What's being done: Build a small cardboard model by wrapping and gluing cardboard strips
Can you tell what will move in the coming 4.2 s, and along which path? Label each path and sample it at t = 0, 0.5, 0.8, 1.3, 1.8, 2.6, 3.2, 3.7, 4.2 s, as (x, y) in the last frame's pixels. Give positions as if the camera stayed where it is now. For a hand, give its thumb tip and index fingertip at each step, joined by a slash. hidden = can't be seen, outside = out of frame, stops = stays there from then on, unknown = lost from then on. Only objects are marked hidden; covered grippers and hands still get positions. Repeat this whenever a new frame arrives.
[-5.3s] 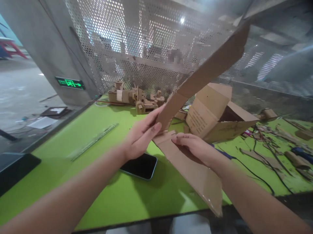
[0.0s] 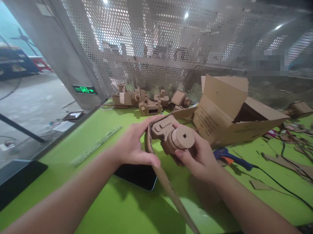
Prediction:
long folded cardboard strip: (149, 144) (154, 143) (155, 143) (155, 141) (155, 141) (164, 145) (168, 146) (168, 141) (164, 140)
small cardboard camera model: (175, 136) (175, 136) (175, 135) (175, 134) (175, 134) (179, 133) (184, 128) (191, 121) hidden
left hand: (162, 171)/(166, 117) (164, 162)/(163, 115) (164, 162)/(163, 115) (163, 157)/(165, 117) (164, 155)/(165, 117) (166, 152)/(164, 136) (168, 148)/(160, 137) (161, 139)/(155, 131) (157, 139)/(151, 134)
right hand: (174, 153)/(175, 128) (176, 153)/(175, 126) (176, 152)/(175, 128) (176, 149)/(175, 131) (176, 148)/(175, 132) (182, 145)/(177, 128) (192, 127)/(185, 125) (199, 116)/(192, 115) unknown

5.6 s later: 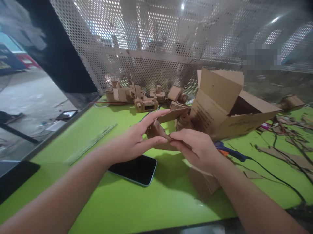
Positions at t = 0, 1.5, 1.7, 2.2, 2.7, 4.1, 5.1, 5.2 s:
long folded cardboard strip: (157, 132) (159, 137) (159, 137) (165, 134) (164, 127) (163, 141) (164, 135) (164, 136)
left hand: (164, 140)/(170, 117) (149, 136)/(143, 118) (148, 135)/(140, 115) (154, 132)/(143, 117) (154, 127)/(144, 118) (167, 147)/(166, 142) (157, 137)/(161, 140) (158, 139)/(165, 139)
right hand: (173, 143)/(167, 142) (191, 117)/(192, 105) (193, 116)/(191, 109) (185, 127)/(189, 122) (206, 109)/(196, 117) (172, 146)/(167, 145) (176, 136)/(171, 135) (175, 138)/(169, 137)

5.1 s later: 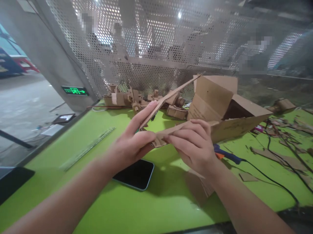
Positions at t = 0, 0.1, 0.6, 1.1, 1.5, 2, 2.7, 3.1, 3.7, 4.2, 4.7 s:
long folded cardboard strip: (160, 139) (160, 140) (161, 139) (159, 126) (162, 131) (162, 135) (162, 132) (165, 137) stops
left hand: (154, 142)/(157, 144) (154, 143)/(161, 143) (155, 145)/(159, 149) (150, 132)/(145, 130) (153, 137)/(148, 137) (154, 139)/(151, 138) (155, 138)/(152, 136) (158, 145)/(160, 144) (158, 144)/(164, 136) (161, 143)/(159, 113) (163, 145)/(162, 116)
right hand: (173, 140)/(167, 139) (172, 142)/(165, 141) (172, 143)/(165, 142) (197, 118)/(212, 95) (199, 118)/(210, 96) (193, 121)/(207, 97) (184, 126)/(192, 108) (177, 133)/(179, 127) (176, 134)/(178, 131) (182, 129)/(182, 125) (182, 131)/(181, 127)

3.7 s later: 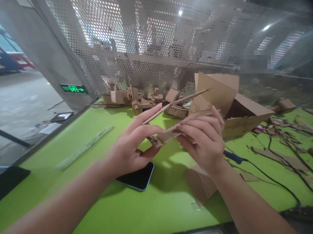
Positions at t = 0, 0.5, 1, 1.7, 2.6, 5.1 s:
long folded cardboard strip: (165, 136) (167, 134) (167, 134) (165, 135) (142, 96) hidden
small cardboard camera model: (183, 144) (183, 144) (183, 144) (183, 144) (184, 133) (175, 129)
left hand: (158, 143)/(165, 135) (162, 143)/(160, 110) (163, 144)/(164, 113) (159, 143)/(159, 111) (121, 103)/(126, 102) unknown
right hand: (177, 133)/(179, 130) (184, 128)/(184, 124) (183, 130)/(182, 126) (180, 132)/(180, 130) (178, 137)/(186, 117) (184, 135)/(177, 122)

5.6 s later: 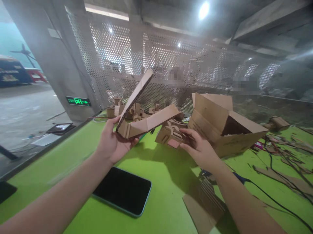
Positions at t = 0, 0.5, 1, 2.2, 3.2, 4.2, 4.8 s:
long folded cardboard strip: (137, 127) (138, 129) (138, 128) (138, 130) (140, 131) (139, 128) (152, 121)
small cardboard camera model: (171, 136) (171, 148) (171, 147) (170, 147) (167, 148) (169, 146) (174, 134)
left hand: (121, 118)/(134, 117) (125, 120)/(135, 118) (124, 119)/(135, 118) (126, 118)/(138, 120) (127, 119)/(138, 119) (127, 118)/(135, 120) (136, 123)/(140, 125)
right hand: (182, 145)/(180, 131) (182, 152)/(175, 140) (183, 151)/(178, 138) (183, 151)/(177, 137) (181, 155)/(177, 146) (182, 149)/(179, 139) (188, 136)/(190, 127)

